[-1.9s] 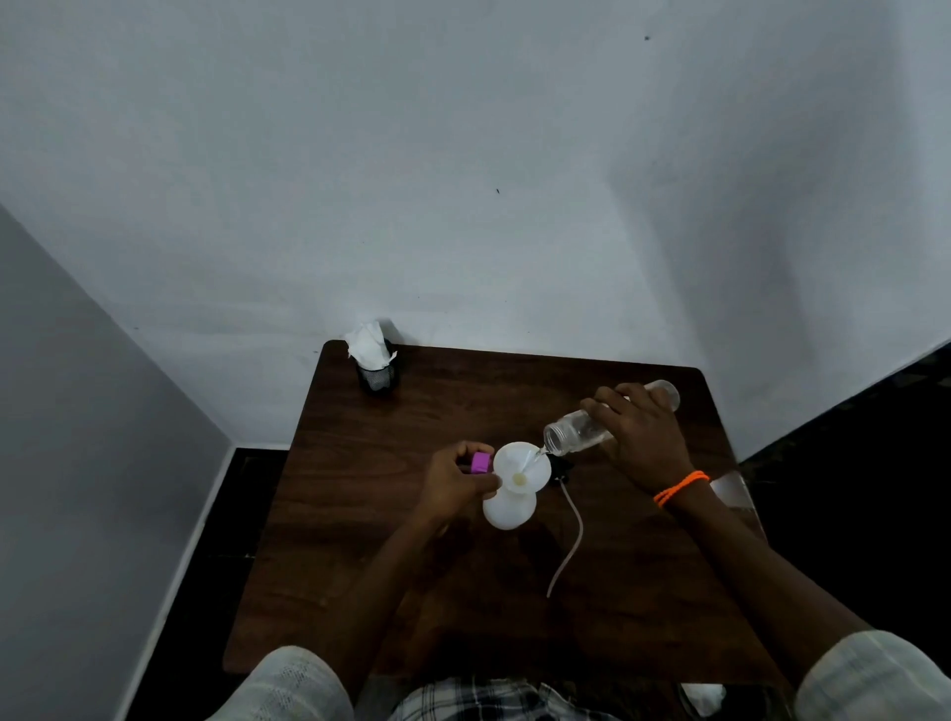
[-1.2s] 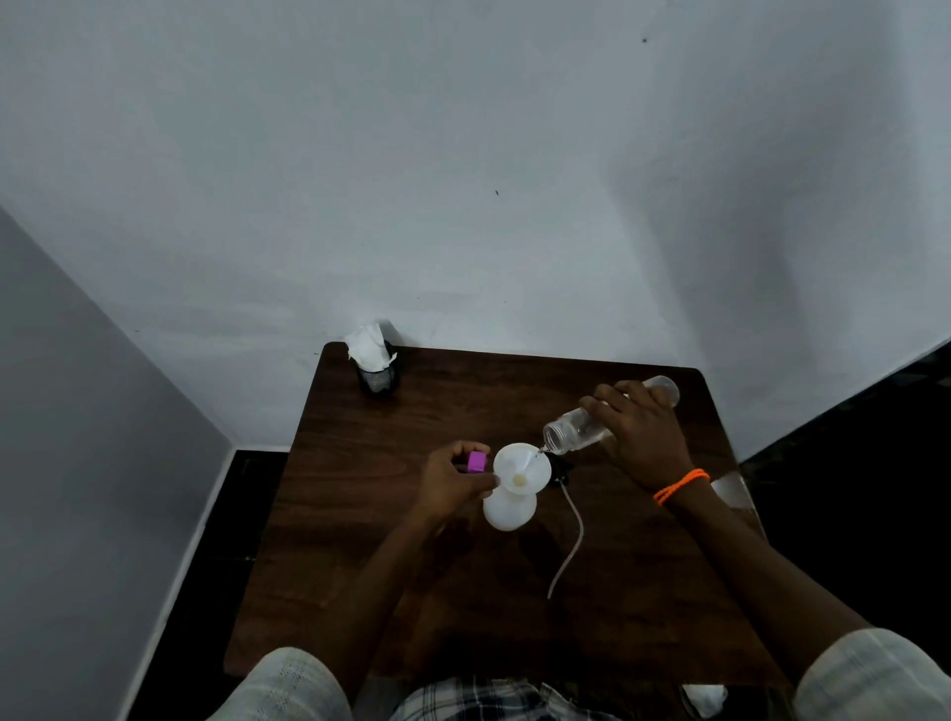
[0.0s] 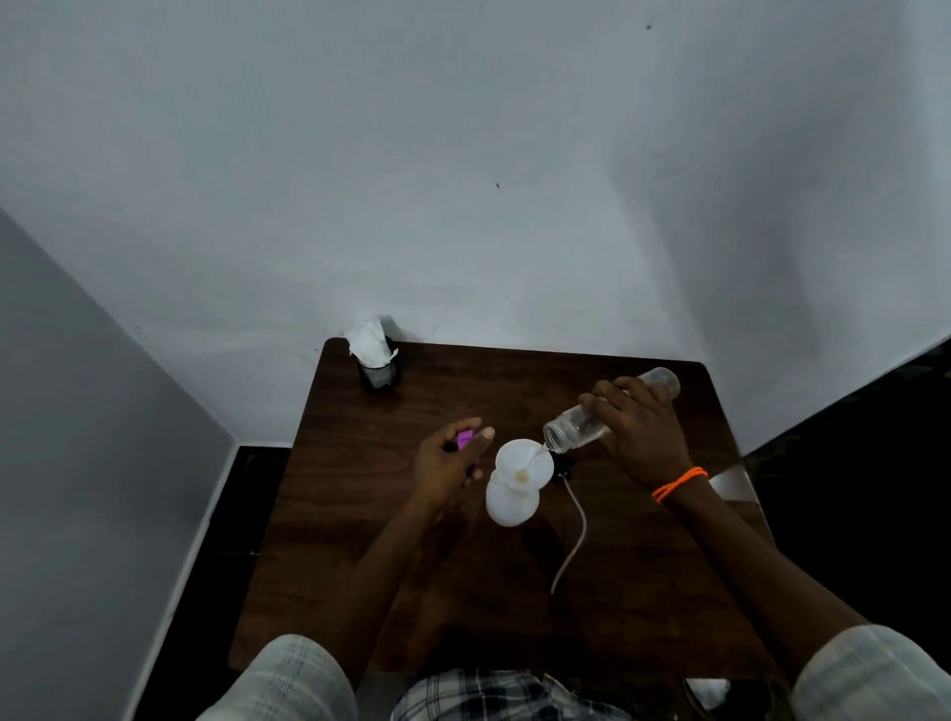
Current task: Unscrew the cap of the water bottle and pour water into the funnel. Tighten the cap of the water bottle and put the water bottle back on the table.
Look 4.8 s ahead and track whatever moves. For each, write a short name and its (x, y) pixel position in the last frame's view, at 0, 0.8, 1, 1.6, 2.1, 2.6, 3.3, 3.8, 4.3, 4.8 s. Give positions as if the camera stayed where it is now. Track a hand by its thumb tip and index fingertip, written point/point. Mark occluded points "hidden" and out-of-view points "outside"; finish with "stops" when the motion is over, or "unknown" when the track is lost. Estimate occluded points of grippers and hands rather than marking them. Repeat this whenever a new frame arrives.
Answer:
clear water bottle: (609, 412) (589, 437) (589, 415) (581, 399) (571, 377) (566, 380) (560, 375) (556, 373) (561, 376) (557, 368)
purple bottle cap: (465, 439) (500, 408) (536, 381) (572, 332) (566, 309) (562, 313) (548, 307) (547, 306) (549, 311) (555, 302)
left hand: (489, 436)/(480, 424) (515, 417)/(495, 400) (554, 392)/(533, 364) (590, 350)/(574, 321) (571, 326)/(556, 299) (561, 333)/(557, 306) (560, 321)/(545, 300) (558, 320)/(539, 302) (552, 330)/(542, 308) (553, 308)/(541, 288)
right hand: (606, 428)/(590, 403) (588, 466)/(595, 424) (585, 442)/(593, 404) (562, 400)/(576, 373) (551, 379)/(564, 349) (547, 383)/(560, 355) (537, 377)/(554, 344) (535, 376)/(553, 346) (538, 382)/(553, 356) (540, 374)/(553, 343)

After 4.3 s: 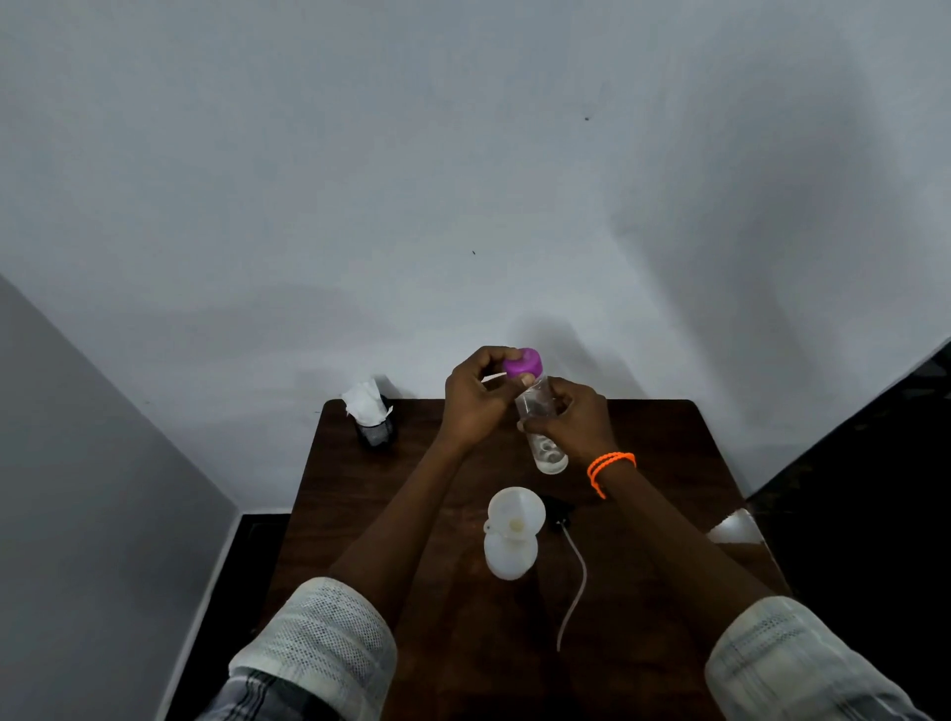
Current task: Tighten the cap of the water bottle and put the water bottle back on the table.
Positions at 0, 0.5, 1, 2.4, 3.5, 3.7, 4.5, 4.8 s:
clear water bottle: (541, 422) (536, 415) (524, 410) (512, 402) (483, 413) (473, 412) (442, 412) (443, 411)
purple bottle cap: (523, 363) (527, 354) (520, 347) (518, 348) (479, 350) (470, 350) (441, 376) (439, 378)
left hand: (526, 379)/(517, 360) (525, 360)/(514, 342) (532, 347)/(521, 333) (494, 341)/(509, 346) (492, 361)/(487, 348) (482, 360)/(479, 349) (431, 395)/(437, 413) (432, 393)/(437, 399)
right hand: (520, 430)/(532, 404) (521, 422)/(531, 391) (509, 412)/(518, 385) (502, 408)/(511, 376) (476, 414)/(482, 397) (467, 415)/(475, 397) (429, 397)/(443, 392) (432, 403)/(445, 394)

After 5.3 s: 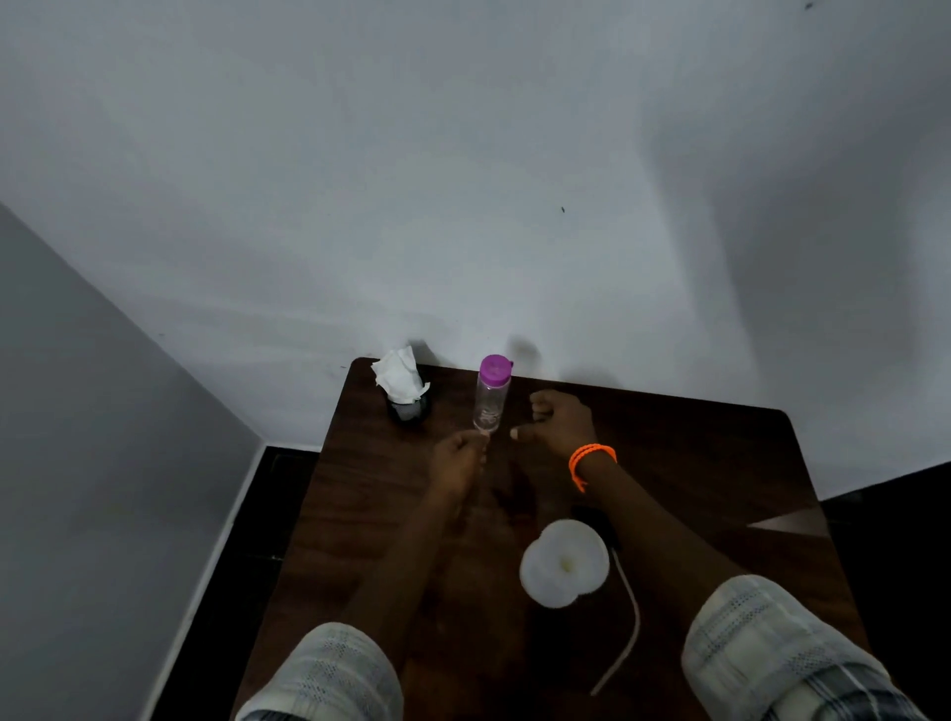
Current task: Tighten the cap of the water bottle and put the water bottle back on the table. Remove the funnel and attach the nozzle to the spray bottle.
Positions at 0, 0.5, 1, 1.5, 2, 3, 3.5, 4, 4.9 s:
white funnel: (572, 556) (572, 556) (571, 556) (572, 554) (586, 537) (550, 446) (544, 420) stops
left hand: (488, 440)/(491, 442) (538, 533)/(542, 535) (530, 586)/(524, 561) (537, 572)/(534, 567) (539, 543)/(548, 541) (529, 465)/(529, 460) (533, 448)/(532, 447) (523, 495)/(517, 493) (571, 619)/(551, 542)
right hand: (513, 441)/(534, 405) (585, 518)/(590, 509) (603, 550)/(604, 537) (602, 546)/(600, 539) (617, 524)/(612, 516) (548, 471)/(564, 442) (549, 445)/(560, 416) (598, 505)/(611, 484) (616, 544)/(633, 537)

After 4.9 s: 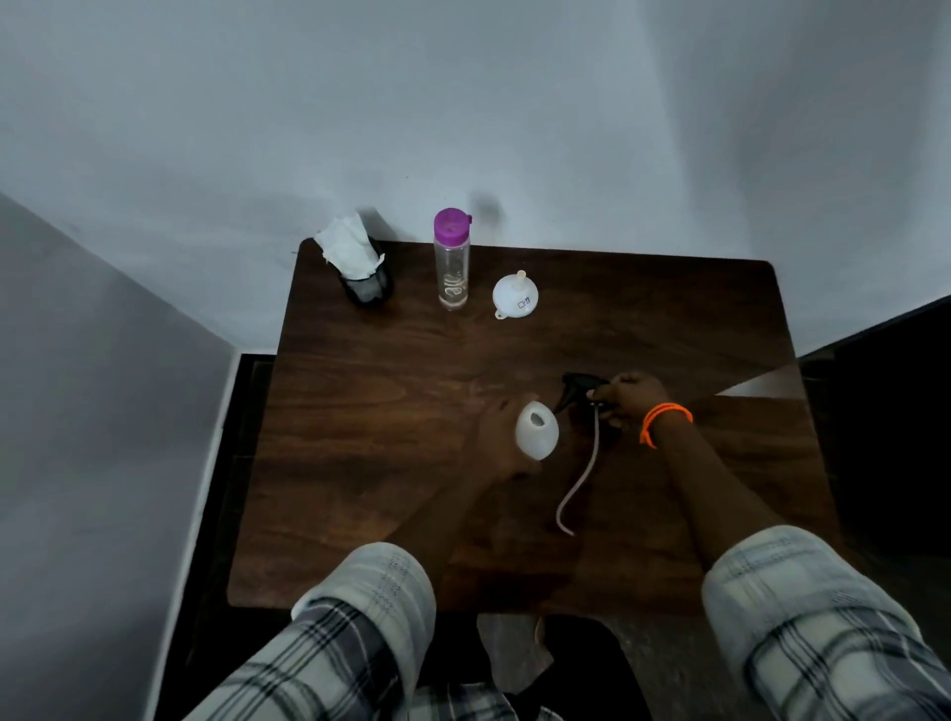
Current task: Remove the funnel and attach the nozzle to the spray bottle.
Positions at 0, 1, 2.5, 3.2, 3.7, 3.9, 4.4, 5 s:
white spray bottle: (535, 433) (517, 361) (530, 313) (527, 301) (519, 292) (514, 287) (516, 307) (558, 342)
black spray nozzle with tube: (585, 392) (710, 175) (577, 185) (560, 182) (545, 172) (539, 168) (533, 189) (567, 225)
left hand: (544, 471)/(523, 406) (528, 402)/(513, 346) (563, 364)/(518, 276) (563, 358)/(513, 262) (552, 346)/(503, 248) (546, 339)/(494, 246) (552, 356)/(508, 277) (601, 388)/(556, 312)
right hand: (589, 402)/(606, 394) (732, 174)/(729, 176) (556, 255)/(593, 211) (525, 252)/(570, 207) (512, 230)/(531, 211) (508, 226)/(531, 212) (518, 241)/(525, 221) (568, 286)/(565, 269)

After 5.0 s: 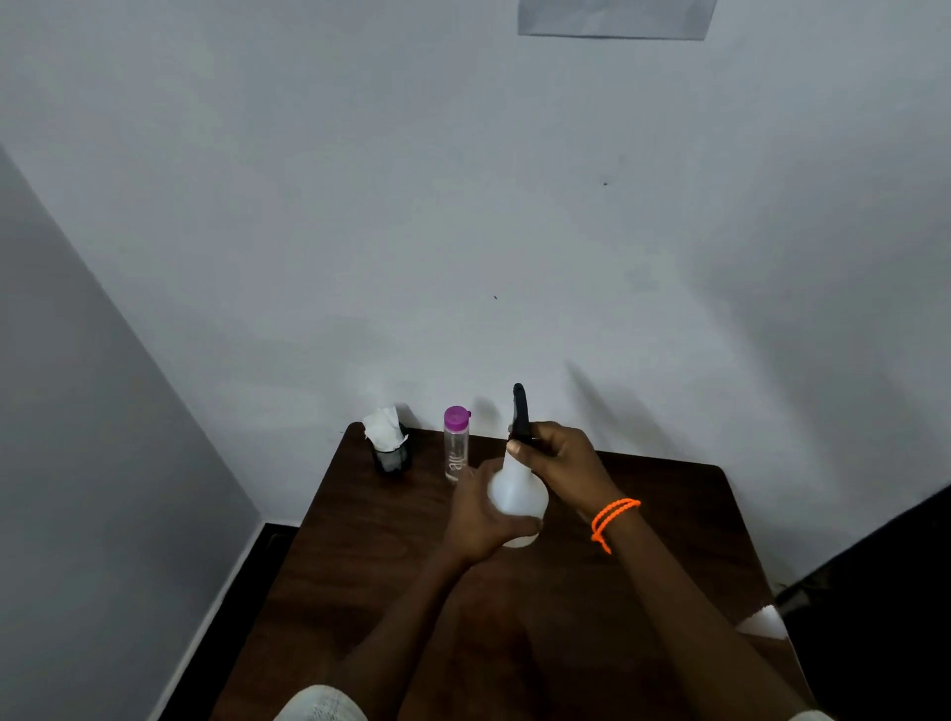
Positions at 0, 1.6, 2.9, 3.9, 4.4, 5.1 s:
white spray bottle: (517, 497) (372, 646) (437, 708) (533, 701) (594, 707) (593, 562)
black spray nozzle with tube: (522, 418) (342, 562) (436, 589) (583, 605) (657, 619) (606, 501)
left hand: (540, 527)/(511, 471) (396, 658)/(368, 616) (451, 709)/(438, 656) (545, 713)/(560, 641) outside/(619, 653) (591, 546)/(582, 568)
right hand: (509, 448)/(509, 439) (322, 584)/(352, 571) (413, 590)/(434, 614) (558, 581)/(576, 615) (633, 592)/(650, 633) (585, 535)/(612, 549)

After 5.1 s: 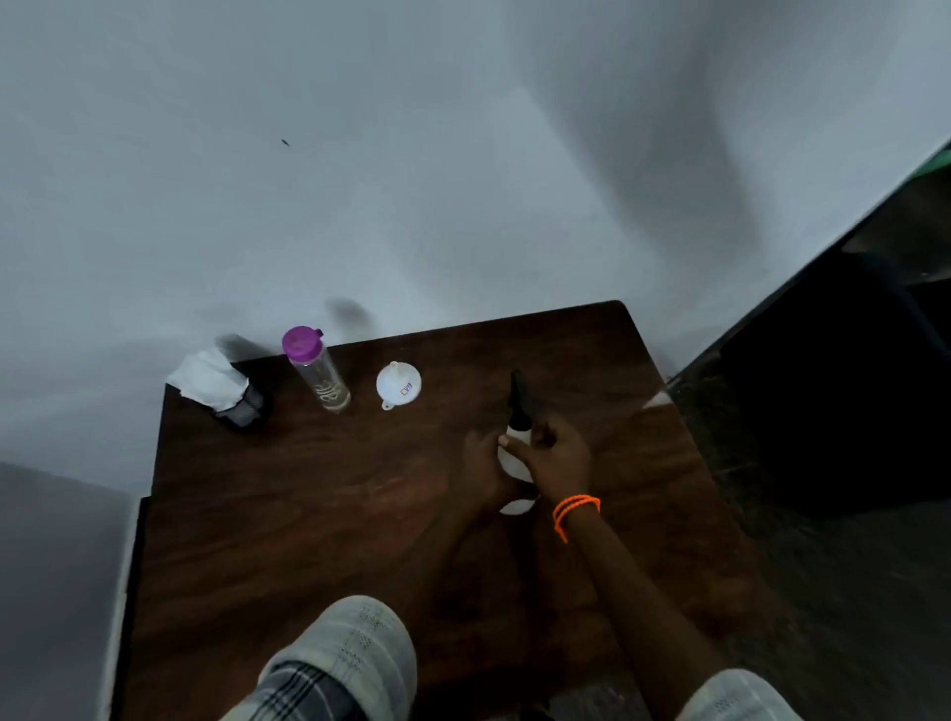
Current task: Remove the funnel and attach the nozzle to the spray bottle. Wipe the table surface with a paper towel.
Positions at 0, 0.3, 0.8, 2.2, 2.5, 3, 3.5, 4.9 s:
white spray bottle: (516, 465) (484, 412) (477, 363) stops
black spray nozzle with tube: (519, 403) (479, 361) (481, 321) (475, 326) stops
white paper towel: hidden hidden hidden (218, 386) (218, 386) (209, 386) (169, 380) (207, 468)
left hand: (511, 450)/(505, 469) (507, 427)/(475, 393) (484, 392)/(457, 352) (253, 440)/(248, 429) (199, 430)/(200, 421) (203, 425)/(200, 417) (164, 415)/(178, 409) (201, 503)/(189, 469)
right hand: (501, 441)/(533, 447) (474, 401)/(486, 377) (482, 350)/(483, 332) (276, 433)/(279, 426) (251, 408)/(231, 391) (236, 383)/(223, 382) (170, 362)/(169, 361) (201, 511)/(209, 479)

